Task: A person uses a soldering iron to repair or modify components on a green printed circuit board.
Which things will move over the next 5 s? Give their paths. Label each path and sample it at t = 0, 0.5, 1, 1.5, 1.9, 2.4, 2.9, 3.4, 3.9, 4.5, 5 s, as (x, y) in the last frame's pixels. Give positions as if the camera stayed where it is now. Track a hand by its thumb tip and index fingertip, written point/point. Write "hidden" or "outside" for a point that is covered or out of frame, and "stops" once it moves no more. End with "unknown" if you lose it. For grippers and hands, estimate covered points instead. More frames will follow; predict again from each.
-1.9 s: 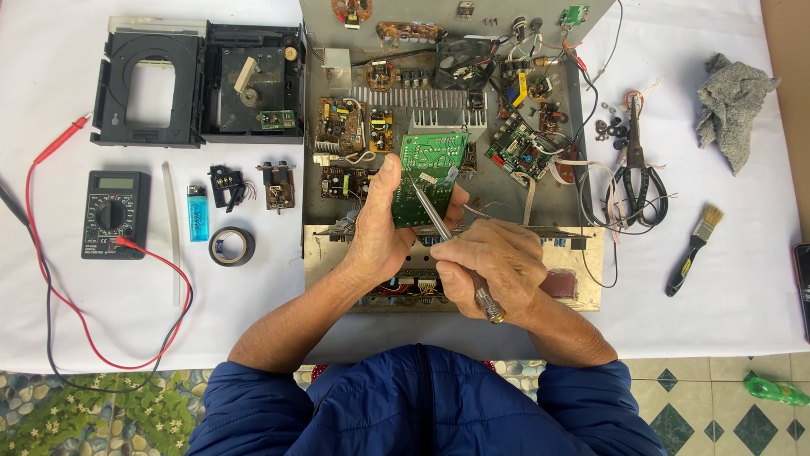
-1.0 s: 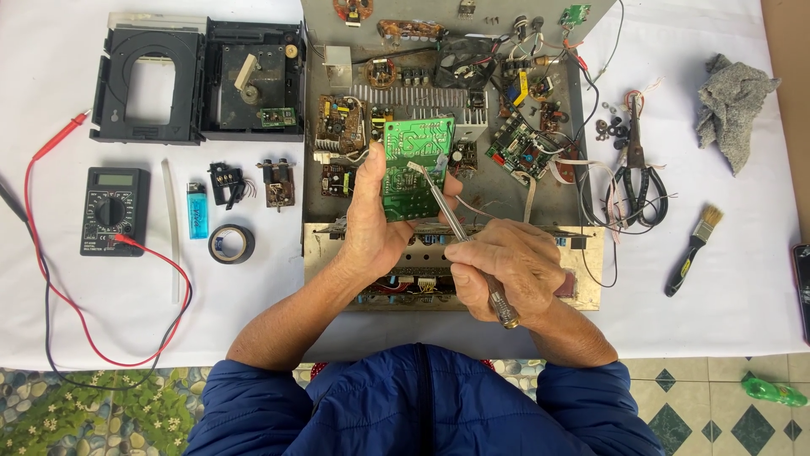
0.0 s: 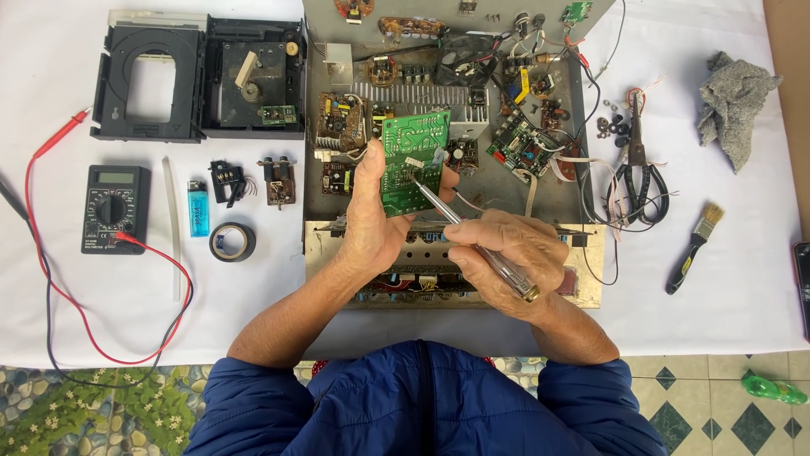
clear-handled tester screwdriver: (475, 239) (498, 217) (499, 218) (499, 219) (496, 219) (487, 217) (488, 213) (480, 215) stops
left hand: (369, 152)/(434, 151) (375, 154)/(438, 150) (374, 152)/(436, 145) (377, 156)/(439, 150) (378, 158)/(438, 151) (379, 158)/(439, 152) (382, 159)/(442, 150) stops
right hand: (451, 243)/(455, 230) (488, 210)/(520, 192) (516, 226)/(508, 209) (511, 220)/(517, 212) (503, 216)/(513, 212) (518, 233)/(510, 219) (515, 225)/(509, 211) (509, 230)/(503, 215) stops

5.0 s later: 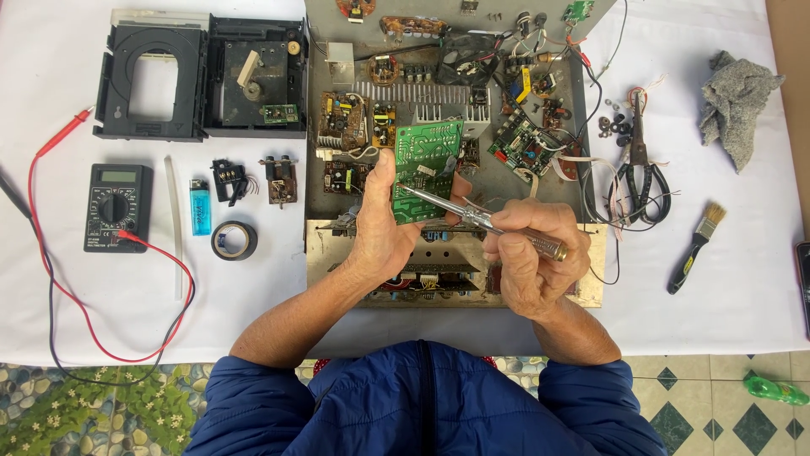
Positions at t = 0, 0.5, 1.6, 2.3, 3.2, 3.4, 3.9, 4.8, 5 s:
left hand: (390, 161)/(432, 152) (392, 155)/(418, 146) (388, 161)/(424, 148) (387, 162)/(421, 148) (380, 160)/(441, 158) (379, 159)/(440, 156) (373, 153)/(433, 147) stops
right hand: (510, 231)/(501, 219) (512, 228)/(502, 220) (508, 228)/(499, 222) (507, 228)/(499, 221) (506, 232)/(498, 226) (506, 231)/(500, 226) (514, 223)/(506, 217) (502, 246)/(499, 233) (499, 244)/(497, 234)

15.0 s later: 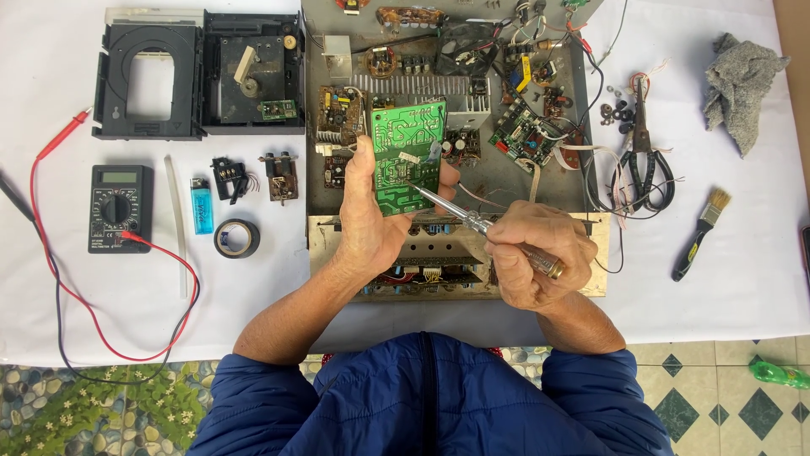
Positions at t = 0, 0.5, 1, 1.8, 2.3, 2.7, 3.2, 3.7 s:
green circuit board: (408, 158) (410, 158) (410, 161) (388, 154) (353, 138) (279, 125) (297, 106) (426, 33)
clear-handled tester screwdriver: (487, 229) (485, 229) (480, 237) (502, 225) (510, 226) (515, 221) (531, 210) (561, 178)
left hand: (364, 149)/(427, 143) (367, 152)/(428, 145) (365, 149)/(428, 148) (340, 138)/(417, 138) (302, 124)/(395, 133) (219, 129)/(344, 126) (255, 96)/(333, 93) (427, 57)/(428, 56)
right hand: (500, 241)/(496, 231) (504, 246)/(499, 234) (491, 248)/(486, 237) (528, 249)/(523, 234) (552, 261)/(543, 240) (553, 256)/(543, 231) (557, 243)/(554, 223) (568, 197)/(581, 192)

